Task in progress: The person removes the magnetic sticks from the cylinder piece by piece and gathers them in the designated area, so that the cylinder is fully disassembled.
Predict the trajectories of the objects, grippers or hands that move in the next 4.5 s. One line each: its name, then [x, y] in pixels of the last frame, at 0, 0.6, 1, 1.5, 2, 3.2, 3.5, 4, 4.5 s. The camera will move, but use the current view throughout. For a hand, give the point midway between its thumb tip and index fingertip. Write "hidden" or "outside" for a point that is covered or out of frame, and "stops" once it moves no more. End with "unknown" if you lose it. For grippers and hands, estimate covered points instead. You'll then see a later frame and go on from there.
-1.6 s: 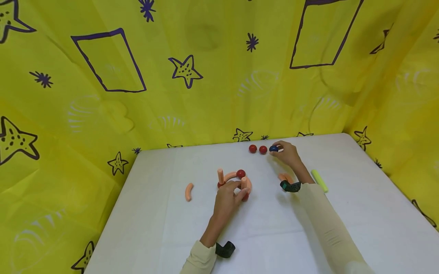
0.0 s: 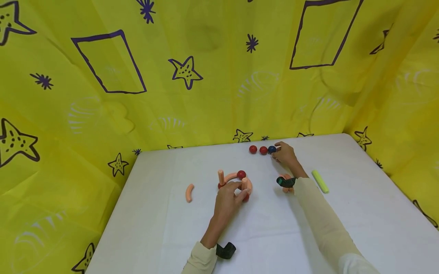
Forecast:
straight peach stick: [244, 184] [244, 184] [244, 184] [244, 185] [246, 186] [249, 185] [250, 182] [251, 180] [260, 173]
right hand: [277, 150] [274, 141] [250, 167] [244, 186] [247, 191] [250, 192] [251, 189] [250, 187] [261, 176]

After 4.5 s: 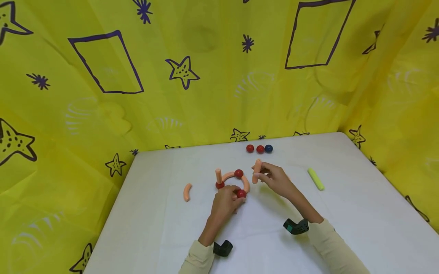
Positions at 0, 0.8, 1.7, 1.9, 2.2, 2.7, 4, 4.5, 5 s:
straight peach stick: [257, 171] [308, 163] [318, 176] stops
left hand: [247, 196] [246, 196] [247, 196] [247, 196] [247, 196] [247, 196] [228, 172] [222, 180] [223, 185]
right hand: [258, 174] [312, 160] [324, 175] [325, 176] [325, 177] [325, 178] [264, 158] [225, 173] [221, 182]

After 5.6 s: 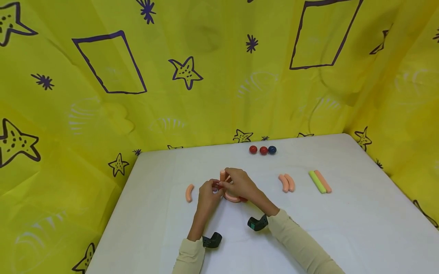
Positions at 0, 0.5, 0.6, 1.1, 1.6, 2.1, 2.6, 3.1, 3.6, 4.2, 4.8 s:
straight peach stick: [223, 177] [228, 174] [228, 175] [230, 174] [231, 170] [239, 166] [259, 160] [302, 159] [329, 169] [326, 178] [327, 179]
right hand: [225, 183] [228, 181] [228, 181] [230, 179] [232, 174] [241, 166] [263, 159] [306, 157] [335, 172] [333, 179] [335, 177]

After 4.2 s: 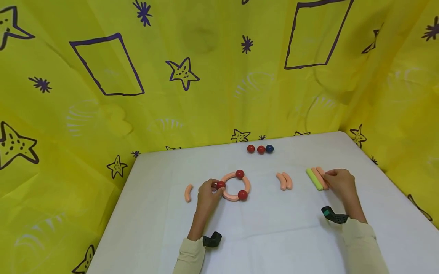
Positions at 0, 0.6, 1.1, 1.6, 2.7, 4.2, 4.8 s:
curved peach stick: [228, 176] [228, 176] [228, 176] [228, 176] [228, 176] [229, 176] [245, 179]
curved peach stick: [248, 184] [248, 184] [248, 184] [248, 184] [245, 179] [248, 187] [253, 200]
red ball: [221, 185] [220, 185] [221, 185] [221, 185] [221, 185] [223, 185] [234, 181]
red ball: [239, 174] [239, 174] [239, 174] [239, 174] [239, 174] [240, 173] [250, 186]
left hand: [224, 186] [224, 186] [225, 184] [236, 192] [240, 199] [224, 193] [230, 193]
right hand: [330, 177] [331, 174] [301, 158] [248, 189] [242, 197] [240, 175] [253, 181]

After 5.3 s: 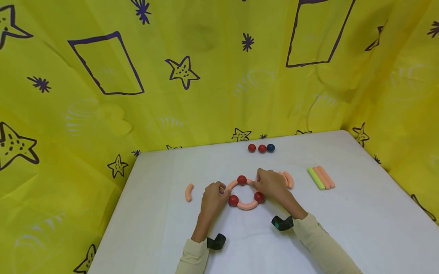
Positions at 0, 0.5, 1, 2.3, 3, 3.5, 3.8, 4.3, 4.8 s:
curved peach stick: [230, 186] [230, 186] [230, 186] [189, 181] [182, 189] [183, 191] stops
left hand: [230, 191] [232, 190] [232, 189] [193, 181] [185, 190] [185, 190] [185, 190] [183, 189] [190, 182]
right hand: [258, 183] [243, 180] [242, 180] [247, 180] [248, 180] [248, 181] [249, 181] [249, 182] [253, 183]

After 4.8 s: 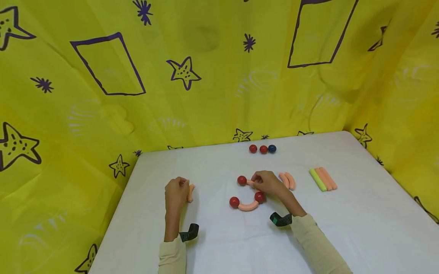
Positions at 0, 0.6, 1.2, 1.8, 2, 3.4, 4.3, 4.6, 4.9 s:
red ball: [241, 180] [236, 186] [234, 188] [234, 188] [227, 185] [237, 161] [244, 150] stops
red ball: [234, 202] [238, 211] stops
left hand: [191, 182] [227, 187] [239, 189] [239, 189] [233, 186] [242, 162] [250, 151] stops
right hand: [255, 184] [249, 186] [246, 187] [245, 188] [246, 187] [256, 189] [255, 193] stops

